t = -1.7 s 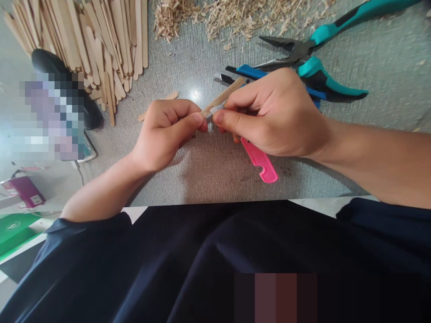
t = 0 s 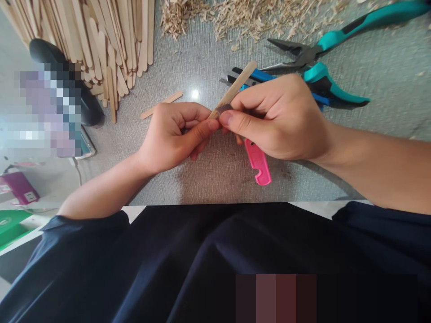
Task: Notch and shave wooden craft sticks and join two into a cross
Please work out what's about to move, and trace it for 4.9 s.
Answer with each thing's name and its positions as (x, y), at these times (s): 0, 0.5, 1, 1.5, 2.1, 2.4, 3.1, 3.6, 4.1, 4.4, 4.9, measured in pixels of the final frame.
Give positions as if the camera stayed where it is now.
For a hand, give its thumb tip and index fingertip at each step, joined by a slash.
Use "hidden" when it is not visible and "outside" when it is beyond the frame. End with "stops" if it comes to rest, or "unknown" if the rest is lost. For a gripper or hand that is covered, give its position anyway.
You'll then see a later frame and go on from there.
left hand: (248, 124)/(205, 143) (246, 122)/(205, 141) (241, 128)/(205, 142) (239, 122)/(210, 138) (237, 125)/(209, 140) (236, 123)/(213, 137) (231, 131)/(210, 142) (233, 127)/(213, 139) (236, 121)/(211, 137) (235, 121)/(211, 137) (231, 121)/(215, 136)
right hand: (213, 121)/(246, 140) (213, 119)/(250, 137) (209, 126)/(252, 139) (214, 124)/(253, 139) (210, 128)/(247, 142) (211, 124)/(250, 139) (208, 115)/(239, 133) (208, 116)/(240, 134) (206, 120)/(250, 135) (205, 124)/(243, 139) (210, 119)/(248, 135)

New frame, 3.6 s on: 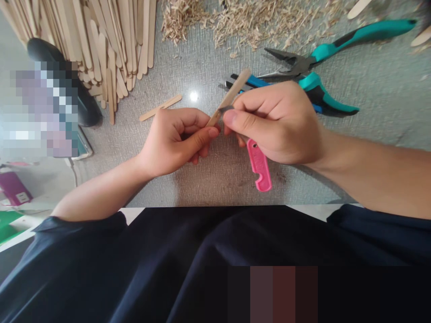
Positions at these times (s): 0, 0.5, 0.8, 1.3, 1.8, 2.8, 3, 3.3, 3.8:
pink folding knife: (251, 144) (247, 146) (248, 147) (249, 147) (246, 150) (243, 153) (241, 152) (243, 151) (248, 148)
left hand: (231, 132)/(211, 143) (233, 126)/(210, 141) (233, 127)/(209, 141) (229, 126)/(213, 140) (215, 127)/(210, 142) (215, 131)/(208, 143) (215, 131)/(210, 142) (216, 125)/(209, 142) (222, 121)/(202, 143)
right hand: (207, 121)/(237, 139) (205, 125)/(247, 140) (204, 128)/(240, 144) (209, 124)/(245, 140) (216, 122)/(249, 142) (211, 125)/(249, 140) (211, 125)/(248, 140) (214, 123)/(250, 140) (213, 122)/(241, 142)

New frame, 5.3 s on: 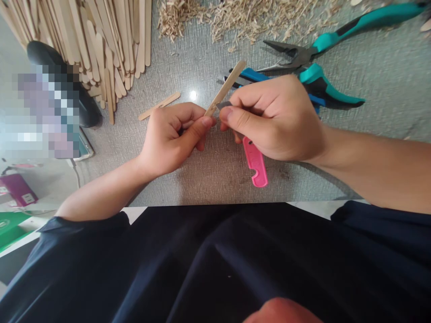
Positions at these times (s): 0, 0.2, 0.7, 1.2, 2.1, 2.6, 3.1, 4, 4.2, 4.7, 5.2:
wooden craft stick: (218, 99) (219, 98) (219, 98) (218, 98) (221, 99) (219, 103) (220, 98) (200, 91) (197, 88) (182, 79) (182, 79)
pink folding knife: (247, 142) (247, 141) (249, 142) (246, 144) (245, 144) (242, 148) (244, 145) (240, 155) (240, 134) (237, 128) (236, 133)
left hand: (229, 116)/(206, 139) (227, 117)/(207, 139) (230, 115)/(207, 137) (214, 119)/(209, 135) (226, 117)/(211, 136) (215, 122)/(209, 137) (228, 116)/(210, 138) (200, 106)/(199, 128) (190, 99)/(197, 120) (172, 99)/(189, 113) (177, 97)/(191, 113)
right hand: (208, 117)/(244, 134) (202, 119)/(241, 136) (204, 122)/(237, 137) (208, 118)/(246, 135) (209, 120)/(245, 139) (198, 123)/(245, 143) (204, 124)/(245, 140) (216, 125)/(244, 142) (214, 123)/(233, 128) (238, 107)/(238, 87) (294, 79)/(316, 47)

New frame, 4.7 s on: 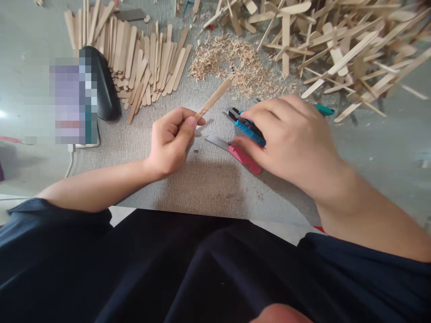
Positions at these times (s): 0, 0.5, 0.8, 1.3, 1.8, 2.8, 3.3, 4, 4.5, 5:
wooden craft stick: (207, 107) (207, 107) (208, 108) (209, 113) (223, 150) (227, 155) (223, 150) (213, 152) (216, 163) (217, 150)
teal-handled needle-nose pliers: (323, 110) (323, 110) (290, 113) (337, 97) (256, 167) (250, 161) (243, 160) (235, 165) (247, 172) (250, 163)
left hand: (199, 117)/(203, 130) (203, 117)/(204, 130) (208, 117)/(204, 130) (210, 120)/(205, 131) (225, 156)/(211, 156) (233, 172)/(214, 170) (232, 161)/(214, 173) (230, 174)/(222, 182) (228, 145)/(204, 155) (225, 138)/(203, 155)
right hand: (235, 135)/(236, 122) (273, 128)/(286, 112) (275, 124)/(287, 117) (310, 112)/(295, 100) (241, 159)/(233, 153) (246, 155)/(234, 134) (239, 154)/(233, 135) (231, 157)/(228, 152) (239, 160)/(231, 157) (243, 154)/(238, 147)

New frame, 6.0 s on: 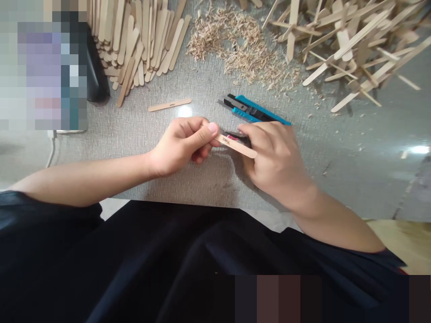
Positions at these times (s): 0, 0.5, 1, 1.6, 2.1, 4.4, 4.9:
wooden craft stick: (226, 141) (225, 142) (230, 151) (230, 128) (233, 147) (234, 138) (255, 147)
teal-handled needle-nose pliers: (250, 144) (252, 156) (257, 164) (264, 137) (259, 155) (260, 145) (286, 143)
left hand: (237, 125)/(213, 147) (240, 130)/(209, 148) (240, 133)/(213, 157) (237, 138)/(211, 161) (240, 151)/(190, 159) (244, 132)/(197, 165) (260, 143)/(202, 178)
right hand: (238, 145)/(231, 130) (240, 152)/(228, 144) (234, 156)/(234, 161) (243, 134)/(249, 133) (235, 151)/(230, 146) (232, 144)/(259, 148) (272, 128)/(292, 123)

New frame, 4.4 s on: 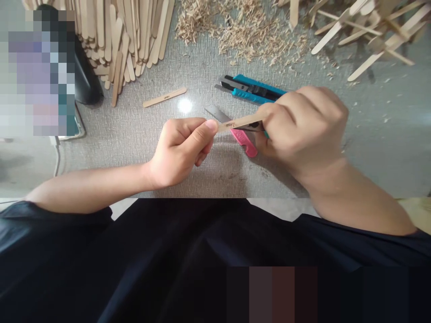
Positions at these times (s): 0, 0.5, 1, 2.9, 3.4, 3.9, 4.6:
wooden craft stick: (232, 124) (256, 131) (245, 139) (236, 163) (235, 137) (233, 106) (227, 105)
teal-handled needle-nose pliers: (265, 129) (295, 124) (302, 105) (310, 116) (283, 126) (267, 117) (264, 116)
left hand: (242, 114)/(197, 157) (261, 124)/(202, 170) (238, 140)/(234, 129) (221, 166)/(222, 152) unknown
right hand: (234, 132)/(264, 133) (277, 108)/(300, 100) (291, 98)/(282, 91) (289, 102)/(273, 105) (266, 131)/(259, 110) (250, 112)/(250, 111) (242, 117)/(248, 110)

